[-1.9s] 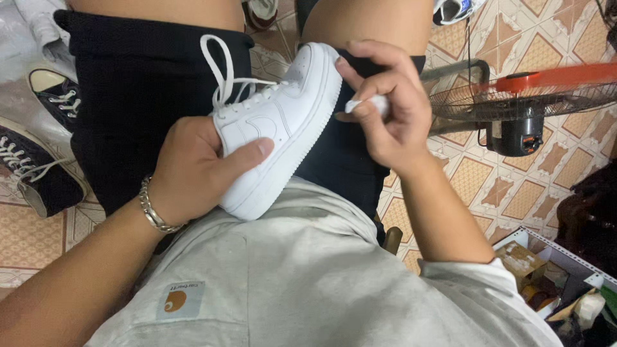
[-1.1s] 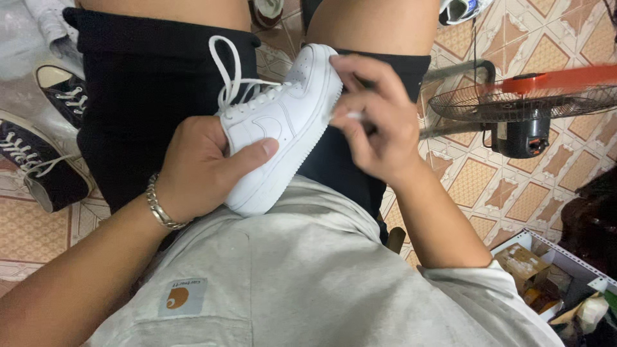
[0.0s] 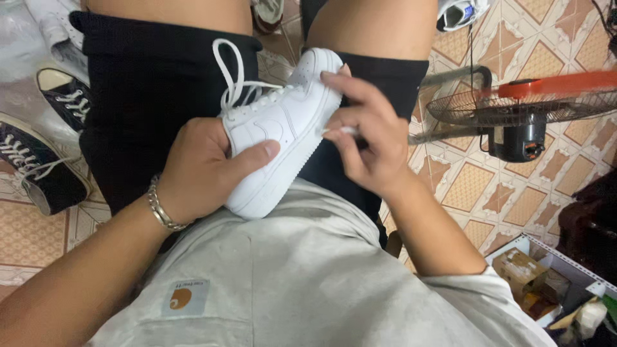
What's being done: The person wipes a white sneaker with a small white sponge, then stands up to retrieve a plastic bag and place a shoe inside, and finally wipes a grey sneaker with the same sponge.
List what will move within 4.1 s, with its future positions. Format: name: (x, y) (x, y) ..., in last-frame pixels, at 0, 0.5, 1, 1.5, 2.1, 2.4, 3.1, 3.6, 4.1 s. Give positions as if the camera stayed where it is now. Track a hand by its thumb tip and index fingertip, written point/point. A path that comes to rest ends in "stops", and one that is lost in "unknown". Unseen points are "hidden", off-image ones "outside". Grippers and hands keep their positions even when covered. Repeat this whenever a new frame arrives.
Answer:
white leather sneaker: (280, 133) (280, 130) (294, 145) (296, 155) (278, 152) (302, 47) (437, 105) (374, 111) (368, 93)
small white sponge: (337, 131) (339, 133) (419, 76) (392, 135) (394, 147) (439, 107) hidden hidden hidden
left hand: (274, 147)/(242, 171) (274, 146)/(267, 153) (270, 172)/(252, 181) (280, 173)/(258, 184) (257, 164)/(255, 158) (259, 125)/(269, 81) (383, 174)/(406, 174) outside outside
right hand: (333, 129)/(328, 125) (336, 126)/(328, 132) (418, 67)/(413, 63) (371, 137)/(367, 142) (374, 147)/(361, 144) (430, 86)/(431, 85) (394, 126)/(412, 114) (370, 114)/(371, 113) (352, 113)/(355, 105)

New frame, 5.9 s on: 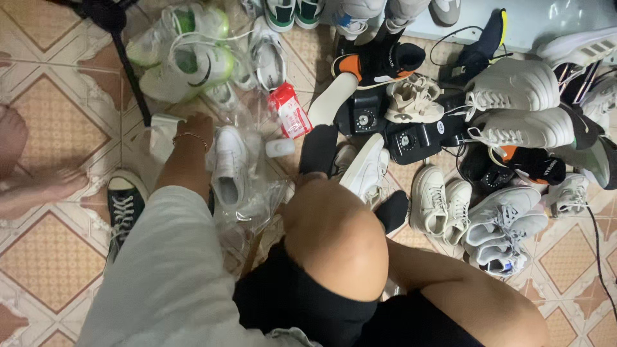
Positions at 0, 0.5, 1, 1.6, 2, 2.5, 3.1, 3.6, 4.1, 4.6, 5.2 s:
clear plastic bag: (193, 149) (193, 149) (188, 163) (188, 162) (185, 164) (190, 180) outside (537, 248) (518, 247) (500, 232) (511, 230)
left hand: (207, 133)/(209, 120) (205, 126)/(199, 137) (168, 146)/(182, 145) (182, 145)/(170, 136) (154, 145)/(163, 139) (157, 149)/(153, 150) (460, 257)/(457, 256) (562, 215)/(564, 210) (582, 217)/(558, 198) (537, 194)/(529, 159) (540, 159)/(551, 132)

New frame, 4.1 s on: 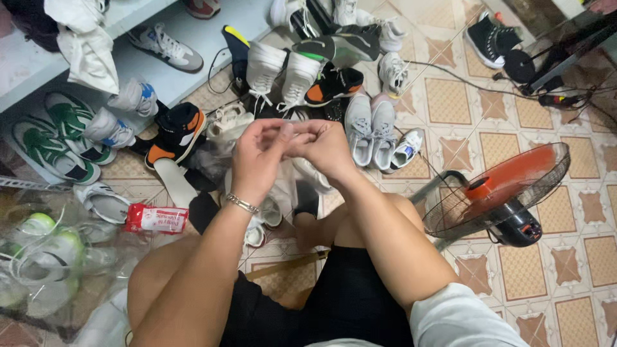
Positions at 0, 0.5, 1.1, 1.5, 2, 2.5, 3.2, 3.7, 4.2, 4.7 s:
white leather sneaker: hidden hidden hidden hidden hidden (380, 215) (372, 219) (393, 215) outside outside
white leather sneaker: hidden hidden hidden hidden hidden (362, 201) (352, 205) (407, 203) outside (344, 309)
clear plastic bag: (289, 173) (271, 177) (265, 173) (297, 145) (288, 153) (290, 141) (305, 144) (286, 167) (326, 219) (276, 290)
left hand: (292, 126)/(285, 124) (273, 133)/(254, 118) (242, 120)/(224, 104) (253, 146)/(248, 116) (227, 162)/(255, 148) (250, 154)/(242, 133) (265, 174)/(253, 123) (279, 176)/(268, 136) (294, 245)/(289, 189) outside/(365, 311)
right hand: (274, 148)/(281, 125) (259, 157)/(267, 133) (271, 138)/(285, 125) (339, 98)/(326, 96) (327, 135)/(299, 113) (391, 170)/(392, 171) (364, 241)/(373, 248) (401, 219)/(418, 220) outside outside/(401, 325)

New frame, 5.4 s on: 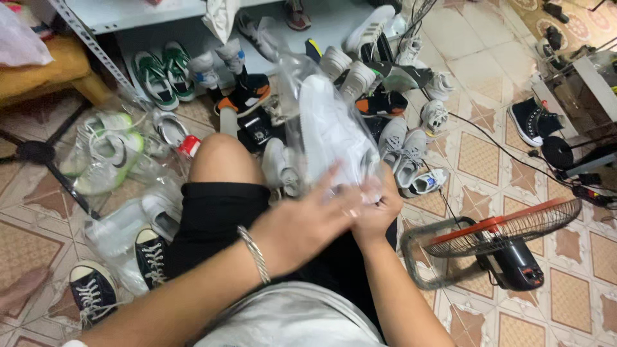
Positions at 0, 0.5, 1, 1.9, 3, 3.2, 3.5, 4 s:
white leather sneaker: (326, 135) (284, 149) (318, 116) (61, 235) (52, 181) stops
white leather sneaker: (353, 140) (316, 134) (343, 106) (104, 194) (71, 171) stops
clear plastic bag: (323, 120) (319, 172) (353, 176) (128, 212) (64, 182) stops
left hand: (329, 211)/(370, 198) (338, 286)/(417, 260) (290, 278)/(314, 271) (65, 240)/(77, 215) (135, 211)/(131, 206) (146, 162)/(152, 164) (270, 206)/(258, 164) (343, 220)/(341, 221)
right hand: (307, 196)/(337, 178) (294, 155)/(322, 144) (336, 155)/(358, 144) (325, 221)/(326, 210) (332, 207)/(333, 209) (328, 210)/(330, 212) (329, 211)/(331, 212) (330, 210)/(336, 212)

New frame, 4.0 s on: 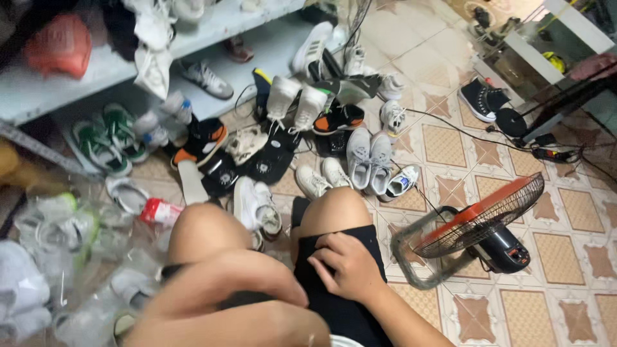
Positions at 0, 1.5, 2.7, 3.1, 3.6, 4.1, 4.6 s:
left hand: (316, 309)/(315, 307) (381, 323)/(398, 300) (206, 312)/(231, 301) (224, 305)/(240, 303) (220, 312)/(239, 306) (220, 312)/(238, 305) (212, 313)/(250, 294)
right hand: (311, 256)/(317, 256) (308, 260)/(315, 260) (358, 297)/(339, 275) (361, 303)/(341, 282) (361, 306)/(341, 285) (362, 305)/(343, 285) (373, 298)/(355, 278)

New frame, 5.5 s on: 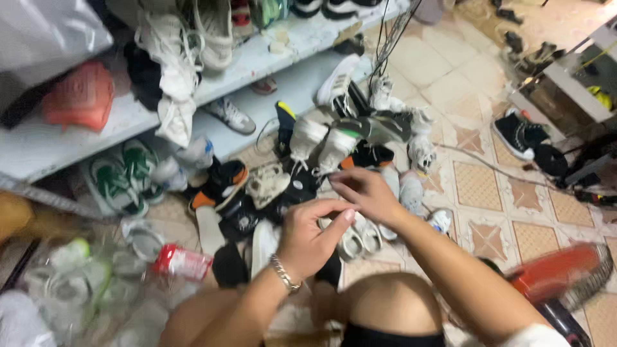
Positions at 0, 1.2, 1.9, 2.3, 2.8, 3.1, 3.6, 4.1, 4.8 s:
grey sneaker: (412, 193) (412, 193) (426, 211) (355, 266) outside outside outside outside outside
left hand: (354, 214)/(357, 208) (311, 228)/(314, 224) (358, 244)/(360, 236) (358, 320)/(324, 256) outside outside outside outside outside
right hand: (333, 182)/(333, 178) (384, 209)/(390, 208) (425, 246)/(419, 231) outside outside/(371, 337) outside outside/(368, 345) outside/(371, 326) outside

